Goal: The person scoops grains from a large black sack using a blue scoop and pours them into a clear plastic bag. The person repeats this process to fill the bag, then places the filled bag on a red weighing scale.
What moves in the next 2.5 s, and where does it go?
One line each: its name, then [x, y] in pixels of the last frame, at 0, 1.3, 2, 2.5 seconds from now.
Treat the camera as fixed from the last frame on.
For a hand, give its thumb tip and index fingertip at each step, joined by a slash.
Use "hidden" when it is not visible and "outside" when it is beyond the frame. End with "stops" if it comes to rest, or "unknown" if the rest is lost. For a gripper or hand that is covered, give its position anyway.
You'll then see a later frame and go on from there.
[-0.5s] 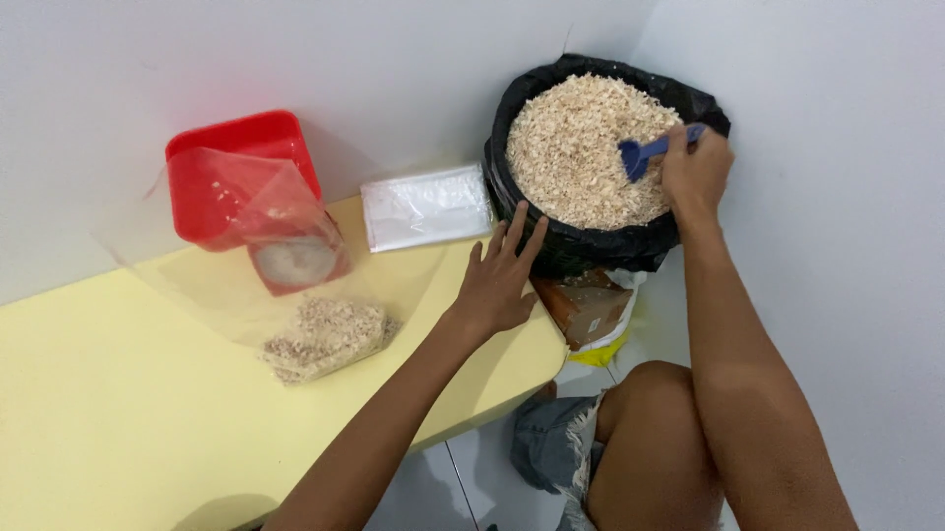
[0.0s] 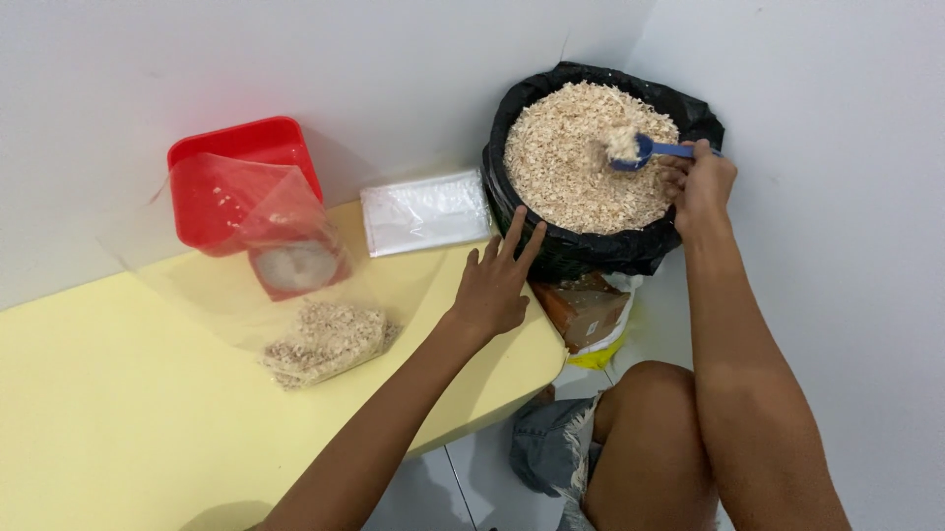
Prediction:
blue plastic scoop: [642, 150] [547, 72] [274, 224] [270, 232]
left hand: [522, 300]/[543, 225] [134, 280]/[121, 228] [181, 314]/[151, 217] [172, 314]/[145, 219]
right hand: [704, 142]/[680, 147] [627, 68]/[598, 71] [263, 205]/[267, 205] [280, 185]/[273, 201]

